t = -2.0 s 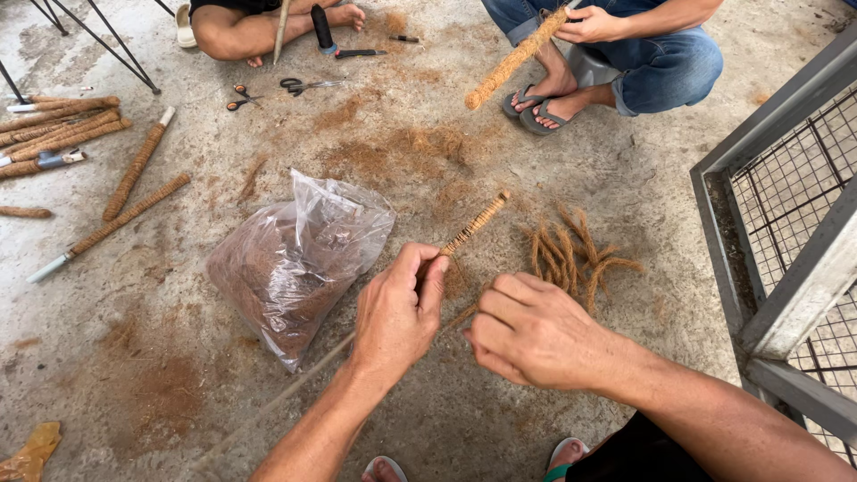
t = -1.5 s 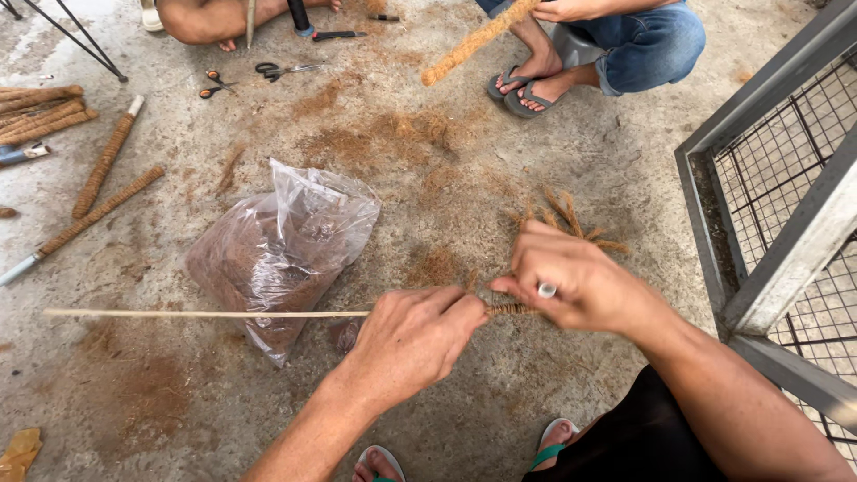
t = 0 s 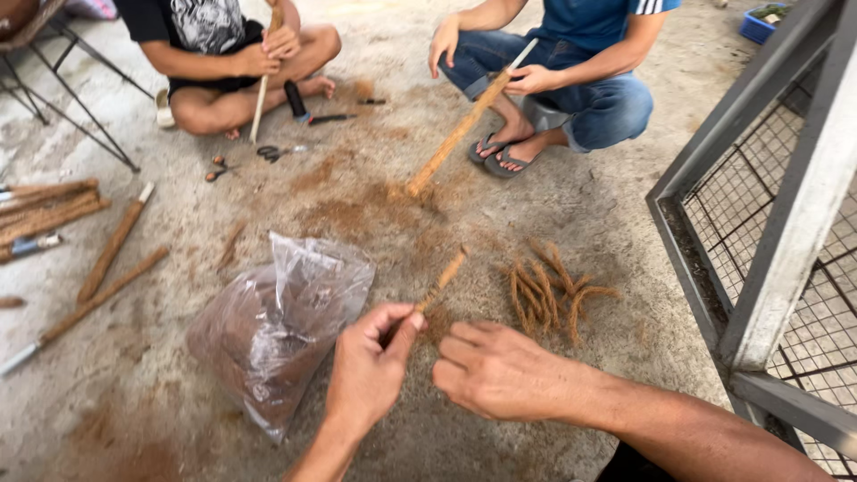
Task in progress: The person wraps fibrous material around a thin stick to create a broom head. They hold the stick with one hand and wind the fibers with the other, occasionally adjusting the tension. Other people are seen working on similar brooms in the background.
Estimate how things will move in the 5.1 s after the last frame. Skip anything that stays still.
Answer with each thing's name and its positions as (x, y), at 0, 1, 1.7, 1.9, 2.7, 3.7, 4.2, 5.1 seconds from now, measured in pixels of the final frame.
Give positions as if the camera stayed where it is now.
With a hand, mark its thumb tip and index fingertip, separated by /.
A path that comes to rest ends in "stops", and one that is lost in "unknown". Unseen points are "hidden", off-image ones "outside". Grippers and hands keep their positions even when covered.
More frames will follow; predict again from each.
thin wooden stick wrapped with brown fiber: (426, 304) (412, 295) (409, 356) (328, 313) (132, 342) (356, 315) (378, 314) (445, 339)
white tube spool of black thread: hidden (446, 353) (447, 300) (411, 300) (191, 300) (411, 299) (426, 374) (457, 315)
left hand: (415, 323)/(421, 320) (407, 314)/(413, 308) (392, 390)/(387, 383) (327, 339)/(324, 343) (114, 366)/(112, 364) (348, 330)/(346, 328) (378, 331)/(371, 330) (441, 355)/(441, 350)
right hand: (447, 385)/(465, 381) (420, 367)/(446, 358) (435, 339)/(453, 313) (380, 271)/(392, 264) (164, 324)/(148, 321) (382, 306)/(380, 295) (402, 377)/(421, 374) (449, 343)/(450, 333)

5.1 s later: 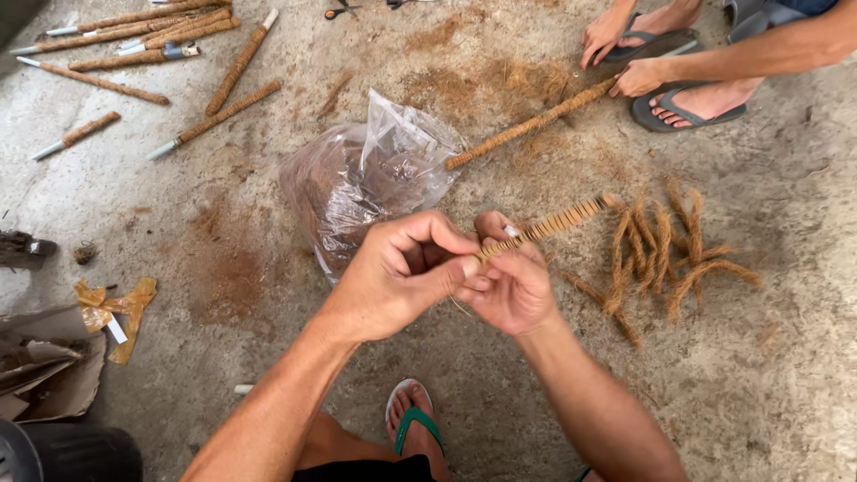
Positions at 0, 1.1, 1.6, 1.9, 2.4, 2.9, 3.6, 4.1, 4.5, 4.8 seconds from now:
thin wooden stick wrapped with brown fiber: (485, 253) (464, 308) (419, 224) (421, 227) (463, 316) (426, 227) (466, 328) (455, 234) (460, 251) (467, 264)
white tube spool of black thread: (512, 232) (508, 230) (469, 284) (448, 315) (508, 255) (481, 268) (506, 278) (500, 255) (519, 256) (526, 261)
left hand: (470, 267)/(469, 263) (444, 316)/(443, 316) (420, 238)/(413, 237) (416, 246)/(407, 245) (450, 331)/(447, 317) (423, 240)/(416, 236) (452, 348)/(448, 337) (445, 245)/(437, 244) (437, 234)/(445, 240) (454, 246)/(467, 265)
right hand: (490, 257)/(498, 248) (477, 269)/(511, 254) (433, 284)/(455, 293) (429, 295)/(446, 303) (474, 293)/(513, 274) (442, 270)/(471, 283) (485, 318)/(513, 297) (467, 252)/(456, 221) (481, 250)/(469, 237) (485, 266)/(475, 249)

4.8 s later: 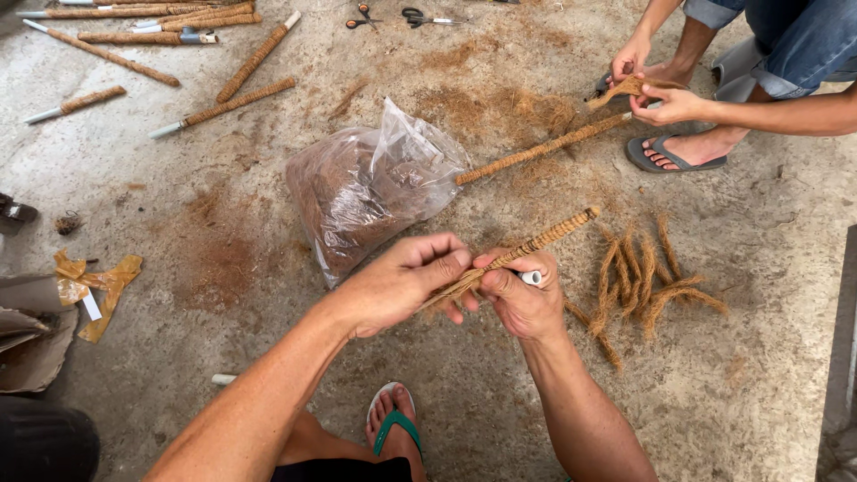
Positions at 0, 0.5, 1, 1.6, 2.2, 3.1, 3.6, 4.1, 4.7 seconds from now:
thin wooden stick wrapped with brown fiber: (475, 274) (490, 276) (466, 231) (344, 277) (478, 235) (490, 243) (465, 245) (488, 245) (554, 346)
white tube spool of black thread: (532, 278) (541, 280) (511, 294) (481, 325) (530, 261) (520, 268) (532, 290) (590, 308) (619, 436)
left hand: (467, 255)/(476, 276) (482, 279)/(478, 298) (463, 241)/(465, 253) (451, 293)/(455, 287) (472, 246)/(474, 249) (481, 250)/(493, 239) (463, 247)/(475, 246) (482, 249)/(495, 248) (547, 348)/(552, 345)
right hand: (492, 279)/(483, 262) (508, 281)/(498, 264) (478, 281)/(491, 300) (469, 317)/(486, 315) (495, 252)/(483, 222) (529, 255)/(517, 265) (541, 277)/(534, 289) (586, 285)/(580, 292) (616, 433)/(607, 426)

